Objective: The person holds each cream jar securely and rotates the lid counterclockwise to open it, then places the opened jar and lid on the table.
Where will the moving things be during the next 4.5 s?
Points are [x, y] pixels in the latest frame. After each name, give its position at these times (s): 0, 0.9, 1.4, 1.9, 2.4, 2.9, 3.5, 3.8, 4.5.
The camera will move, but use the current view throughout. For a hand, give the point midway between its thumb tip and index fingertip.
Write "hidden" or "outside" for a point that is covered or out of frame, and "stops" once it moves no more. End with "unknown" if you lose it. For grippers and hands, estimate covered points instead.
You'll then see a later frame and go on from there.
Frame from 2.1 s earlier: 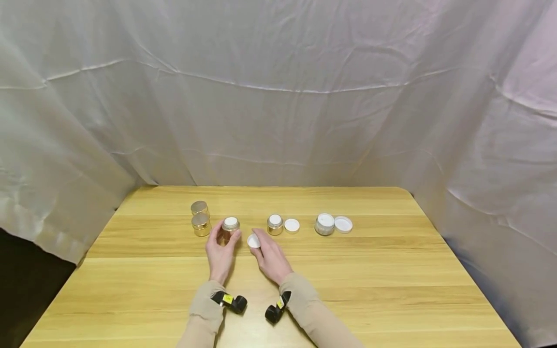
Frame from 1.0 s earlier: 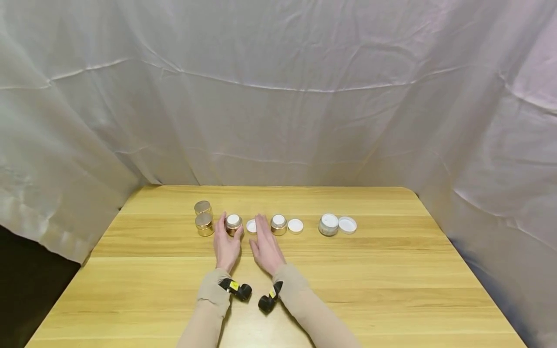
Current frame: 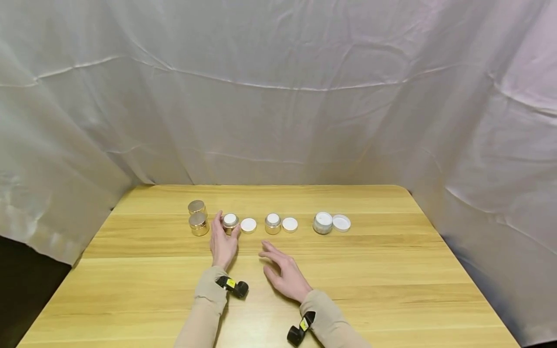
small gold cream jar: [199, 229] [199, 229] [199, 229] [198, 227] [198, 227] [198, 233] [226, 243] [237, 244] [261, 246]
gold lid with white lining: [198, 220] [198, 220] [198, 220] [197, 219] [197, 220] [197, 224] [226, 234] [238, 236] [261, 238]
left hand: [231, 219] [199, 227] [197, 221] [198, 222] [198, 223] [195, 226] [227, 236] [241, 238] [268, 245]
right hand: [263, 262] [268, 258] [272, 257] [271, 257] [271, 257] [271, 256] [285, 246] [292, 242] [297, 240]

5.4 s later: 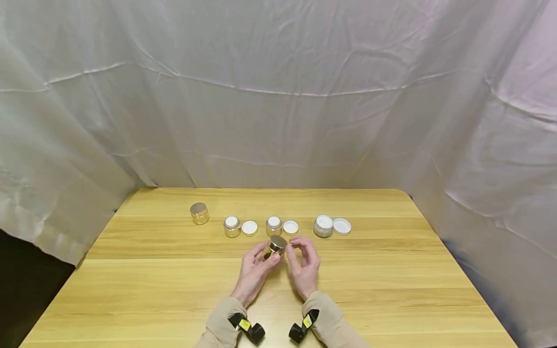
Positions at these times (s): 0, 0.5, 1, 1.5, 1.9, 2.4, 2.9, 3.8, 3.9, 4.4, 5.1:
right hand: [291, 246] [288, 247] [280, 249] stops

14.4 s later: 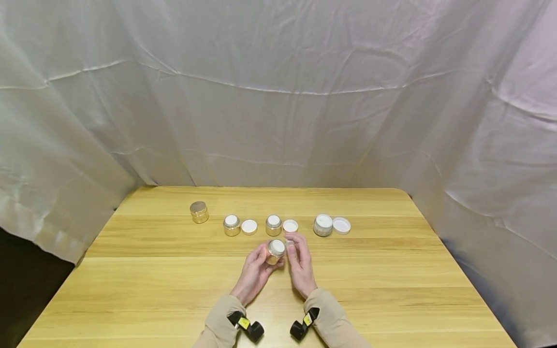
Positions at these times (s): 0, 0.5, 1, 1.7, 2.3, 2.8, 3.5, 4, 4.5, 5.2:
left hand: [274, 244] [272, 243] [273, 244] [272, 242] [278, 248] [275, 247] [278, 243] [277, 243] [254, 240] [198, 220]
right hand: [289, 241] [291, 240] [292, 248] [293, 245] [293, 243] [306, 234] stops

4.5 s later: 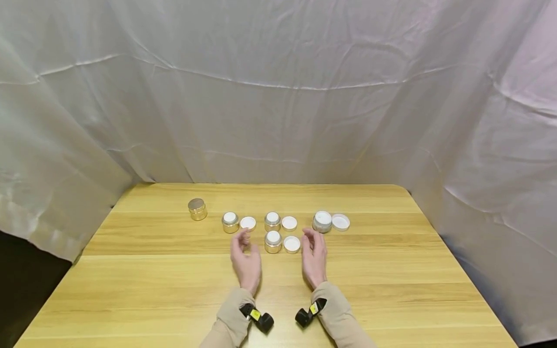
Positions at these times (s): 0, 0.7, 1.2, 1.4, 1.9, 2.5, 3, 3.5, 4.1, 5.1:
gold cream jar with gold lid: [198, 209] [198, 209] [198, 209] [197, 209] [197, 209] [196, 212] [197, 219] [208, 229] [218, 231] [272, 247]
left hand: [253, 238] [196, 217] [200, 212] [199, 212] [199, 210] [201, 212] [204, 219] [215, 230] [226, 234] [273, 250]

